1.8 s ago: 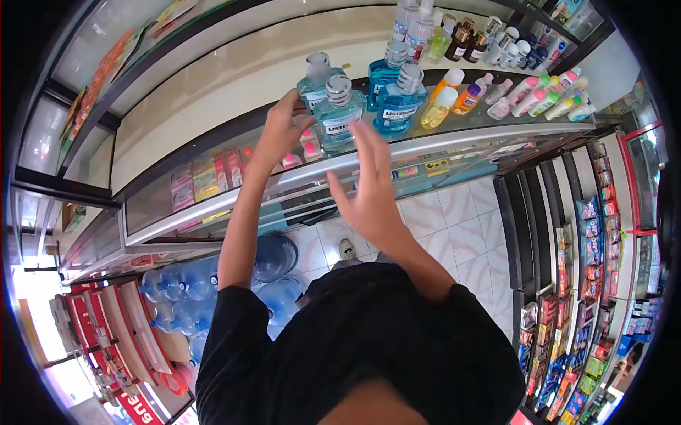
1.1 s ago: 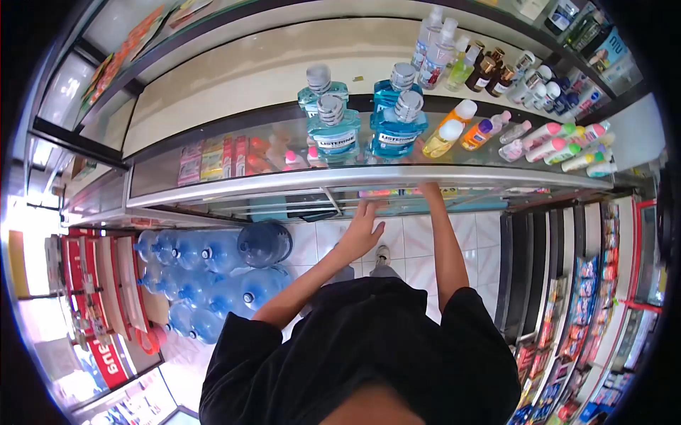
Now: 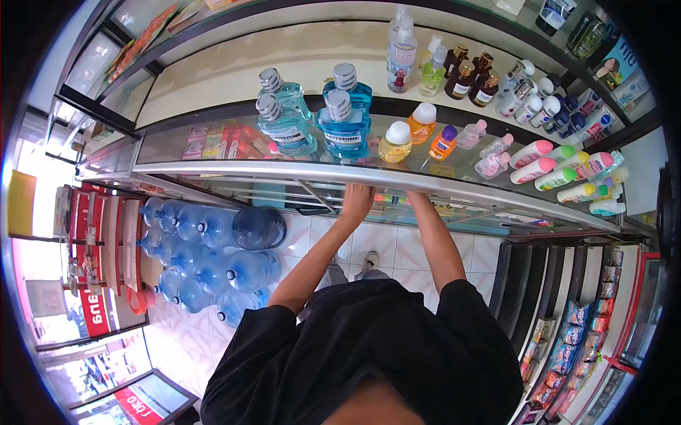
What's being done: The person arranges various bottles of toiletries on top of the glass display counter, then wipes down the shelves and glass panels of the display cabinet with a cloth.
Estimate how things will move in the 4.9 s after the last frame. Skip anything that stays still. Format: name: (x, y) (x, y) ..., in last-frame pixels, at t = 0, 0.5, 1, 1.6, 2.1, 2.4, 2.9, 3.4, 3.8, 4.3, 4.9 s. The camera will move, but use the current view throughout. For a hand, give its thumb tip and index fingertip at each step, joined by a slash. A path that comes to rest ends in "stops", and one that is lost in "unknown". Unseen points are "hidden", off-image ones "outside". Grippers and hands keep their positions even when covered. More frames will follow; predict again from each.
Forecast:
small light blue mouthwash bottle: hidden hidden (320, 229) (212, 118) (241, 104) (243, 106) stops
small light blue mouthwash bottle: hidden hidden (370, 242) (236, 149) (246, 130) (240, 133) stops
small green mouthwash bottle: hidden hidden hidden hidden hidden hidden hidden hidden hidden (325, 199) (174, 166)
small blue mouthwash bottle: hidden hidden hidden hidden hidden hidden hidden hidden hidden (347, 237) (202, 182)
left hand: (372, 187)/(370, 176) (375, 185)/(374, 176) (326, 242)/(322, 210) (212, 128)/(210, 107) (235, 115)/(240, 94) (237, 116)/(243, 93) (191, 132)/(188, 111) (315, 213)/(315, 192) (332, 179)/(337, 171) (325, 207)/(323, 193) (180, 180)/(155, 161)
right hand: (399, 152)/(405, 142) (405, 197)/(414, 183) (361, 251)/(366, 230) (211, 163)/(208, 141) (221, 141)/(223, 120) (218, 152)/(218, 127) (317, 224)/(324, 213) (342, 172)/(350, 159) (345, 181)/(354, 159) (336, 243)/(349, 227) (186, 197)/(180, 176)

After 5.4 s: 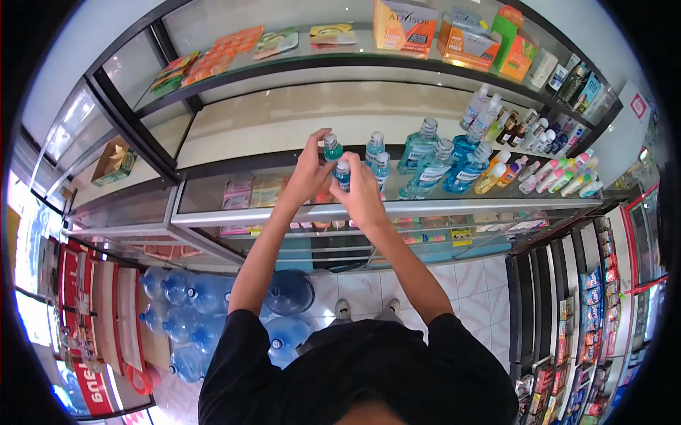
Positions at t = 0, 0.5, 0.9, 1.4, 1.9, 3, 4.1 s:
small green mouthwash bottle: hidden hidden hidden hidden hidden (287, 159) (314, 162)
small blue mouthwash bottle: hidden hidden hidden hidden (446, 253) (307, 182) (310, 183)
left hand: (334, 162)/(329, 130) (331, 164)/(331, 135) (345, 241)/(347, 236) (419, 215)/(415, 202) (412, 212)/(412, 202) (297, 169)/(290, 144) (291, 187)/(283, 163)
right hand: (336, 180)/(345, 157) (350, 214)/(356, 183) (418, 251)/(421, 242) (428, 197)/(433, 187) (448, 253)/(452, 241) (302, 192)/(303, 169) (318, 210)/(311, 175)

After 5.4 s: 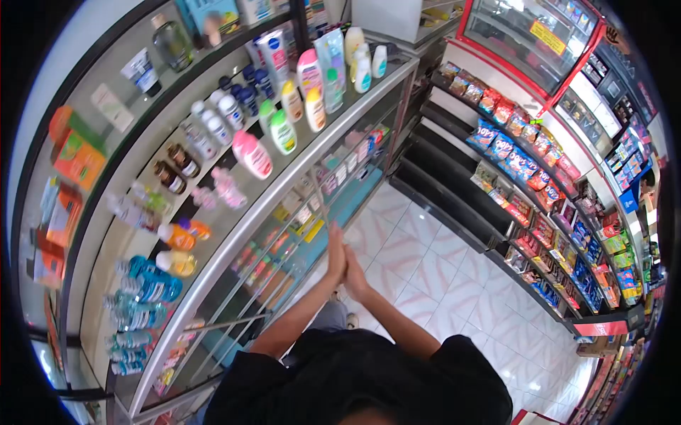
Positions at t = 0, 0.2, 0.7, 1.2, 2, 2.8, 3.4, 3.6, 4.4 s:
dark gray striped cloth: hidden (385, 48) (385, 48) (378, 52) (429, 117) (414, 60) (415, 60) (405, 73) (353, 114)
left hand: (342, 238)/(333, 226) (356, 201)/(358, 200) (387, 161)/(390, 156) (410, 128)/(411, 132) (454, 126)/(434, 118) (427, 178)/(427, 178) (426, 173)/(425, 174) (431, 173)/(430, 173) (403, 216)/(402, 214)
right hand: (346, 246)/(336, 239) (363, 204)/(360, 199) (418, 79)/(418, 72) (376, 53)/(370, 49) (444, 114)/(427, 117) (413, 66)/(415, 58) (412, 66)/(414, 60) (402, 83)/(405, 71) (351, 135)/(352, 109)

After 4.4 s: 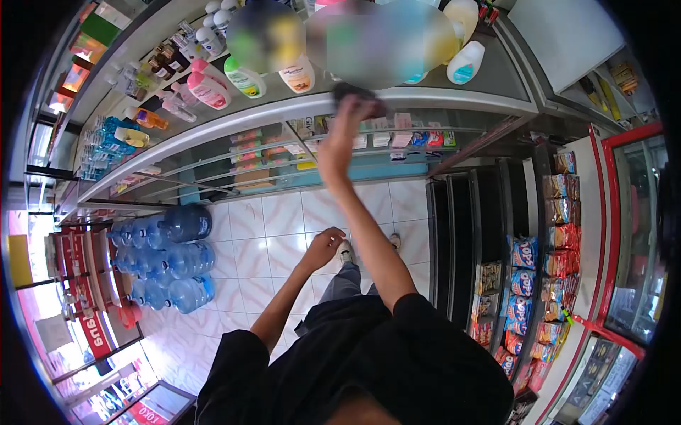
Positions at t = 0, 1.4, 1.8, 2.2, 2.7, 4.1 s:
dark gray striped cloth: (358, 101) (425, 213) (445, 99) (442, 103) (446, 94) (435, 109)
left hand: (339, 239)/(343, 235) (385, 182)/(387, 172) (375, 122)/(372, 109) (377, 123)/(372, 111) (376, 124)/(371, 112) (362, 113)/(358, 103)
right hand: (334, 123)/(354, 94) (426, 223)/(419, 211) (435, 102)/(440, 91) (443, 108)/(442, 102) (449, 97)/(450, 92) (439, 114)/(438, 106)

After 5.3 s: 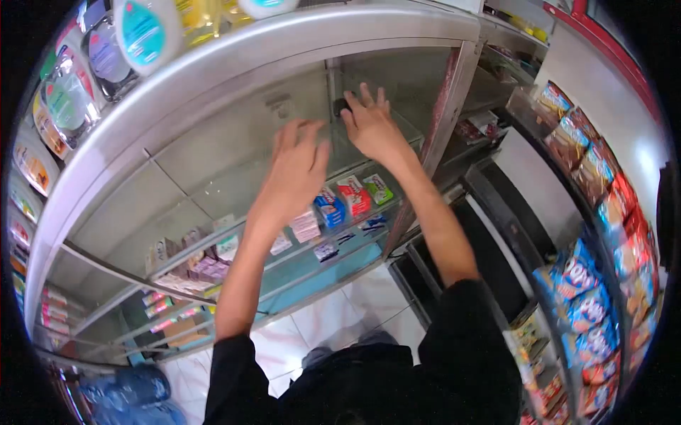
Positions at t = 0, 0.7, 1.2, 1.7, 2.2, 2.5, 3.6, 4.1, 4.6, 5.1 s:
dark gray striped cloth: (345, 108) (396, 117) (359, 112) (315, 169) (328, 134) (375, 86) (409, 78) (411, 78) (417, 80) (408, 78)
left hand: (326, 143)/(320, 122) (394, 140)/(406, 125) (348, 118)/(359, 104) (316, 159)/(313, 141) (310, 121)/(263, 86) (370, 71)/(375, 71) (435, 52)/(416, 37) (434, 43)/(414, 32) (441, 60)/(396, 43) (427, 39)/(408, 25)
right hand: (351, 111)/(353, 96) (379, 258)/(368, 261) (397, 241)/(384, 234) (326, 160)/(317, 138) (337, 101)/(343, 91) (421, 102)/(424, 83) (461, 115)/(458, 94) (455, 115)/(456, 94) stops

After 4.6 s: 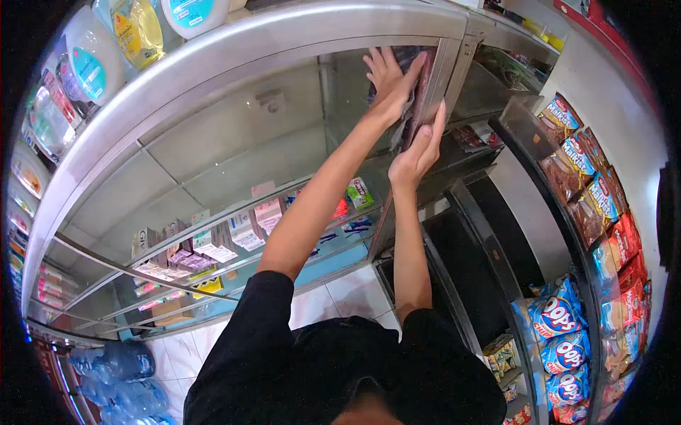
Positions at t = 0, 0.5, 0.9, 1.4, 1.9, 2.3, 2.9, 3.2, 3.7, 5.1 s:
dark gray striped cloth: (399, 83) (392, 80) (389, 79) (366, 65) (371, 69) (375, 73) (381, 79) (376, 77) (366, 75) (344, 68)
left hand: (426, 60)/(380, 40) (415, 37)/(397, 21) (402, 32)/(379, 14) (386, 25)/(380, 19) (345, 29)/(332, 17) (337, 35)/(325, 18) (375, 29)/(369, 25) (333, 27)/(315, 22) (372, 36)/(352, 29) (354, 32)/(326, 30)

